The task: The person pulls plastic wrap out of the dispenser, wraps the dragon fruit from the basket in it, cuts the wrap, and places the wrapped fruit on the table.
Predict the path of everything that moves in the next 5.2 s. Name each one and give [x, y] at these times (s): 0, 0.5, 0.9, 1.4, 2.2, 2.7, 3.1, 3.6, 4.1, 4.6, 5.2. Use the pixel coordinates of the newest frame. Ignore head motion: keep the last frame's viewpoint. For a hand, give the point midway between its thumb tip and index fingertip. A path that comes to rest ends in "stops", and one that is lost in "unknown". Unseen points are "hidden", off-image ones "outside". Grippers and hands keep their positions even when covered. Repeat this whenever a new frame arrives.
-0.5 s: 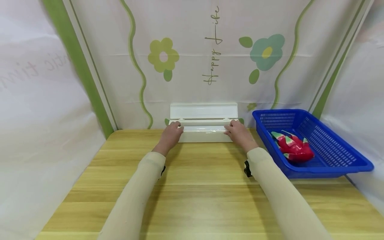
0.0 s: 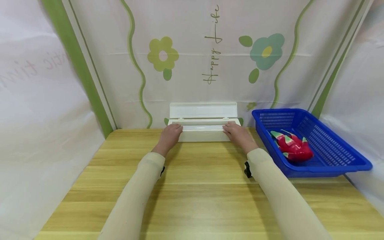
clear plastic wrap sheet: [203, 129] [203, 129] [203, 128] [204, 129] [204, 130] [204, 131] [204, 133] [204, 133] [205, 134] [205, 136] [207, 137]
left hand: [181, 131] [179, 131] [180, 130] [179, 131] [178, 133] [177, 135] [177, 136] [175, 137] [174, 138] [172, 141] [171, 145]
right hand: [224, 130] [225, 130] [226, 131] [227, 131] [230, 133] [230, 134] [232, 136] [236, 138] [238, 141] [240, 144] [246, 148]

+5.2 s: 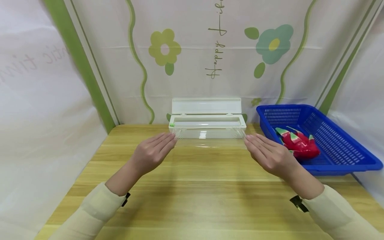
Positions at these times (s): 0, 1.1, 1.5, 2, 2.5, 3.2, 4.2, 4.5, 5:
clear plastic wrap sheet: [209, 135] [211, 139] [211, 140] [211, 144] [210, 147] [209, 154] [208, 160] stops
left hand: [172, 143] [169, 146] [169, 149] [171, 157] [171, 161] [174, 174] [176, 189] [177, 192] [178, 196]
right hand: [250, 147] [257, 152] [256, 154] [255, 162] [253, 168] [250, 180] [246, 194] [243, 196] [240, 199]

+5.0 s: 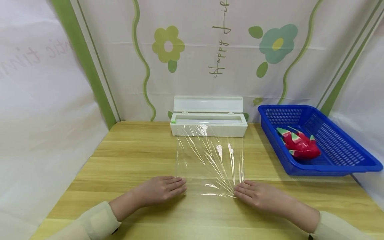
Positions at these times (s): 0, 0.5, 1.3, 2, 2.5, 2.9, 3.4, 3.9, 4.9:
left hand: [180, 192] [180, 194] [182, 192] [179, 176] stops
right hand: [241, 197] [241, 197] [240, 197] [241, 197] [244, 182] [252, 163] [273, 139] [294, 130] [296, 138]

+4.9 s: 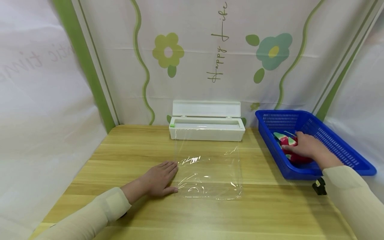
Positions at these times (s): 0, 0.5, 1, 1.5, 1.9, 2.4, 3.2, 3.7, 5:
red and green dragon fruit: [297, 149] [297, 148] [297, 148] [296, 148] [296, 147] [295, 139] [295, 129] [297, 124] [254, 125]
right hand: [293, 141] [293, 144] [293, 145] [292, 146] [293, 145] [295, 138] [296, 132] [297, 128] [256, 130]

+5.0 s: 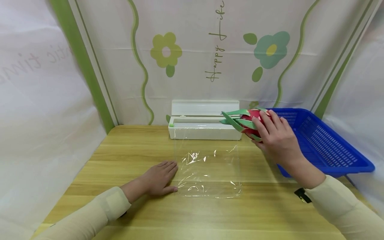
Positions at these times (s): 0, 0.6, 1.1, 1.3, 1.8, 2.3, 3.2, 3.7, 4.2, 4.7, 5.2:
red and green dragon fruit: [251, 124] [230, 130] [218, 137] [213, 139] [208, 145] [203, 148] [203, 150] stops
right hand: [254, 129] [233, 136] [219, 144] [215, 146] [207, 148] [203, 153] [201, 154] [200, 156] [200, 160] [201, 158] [207, 159]

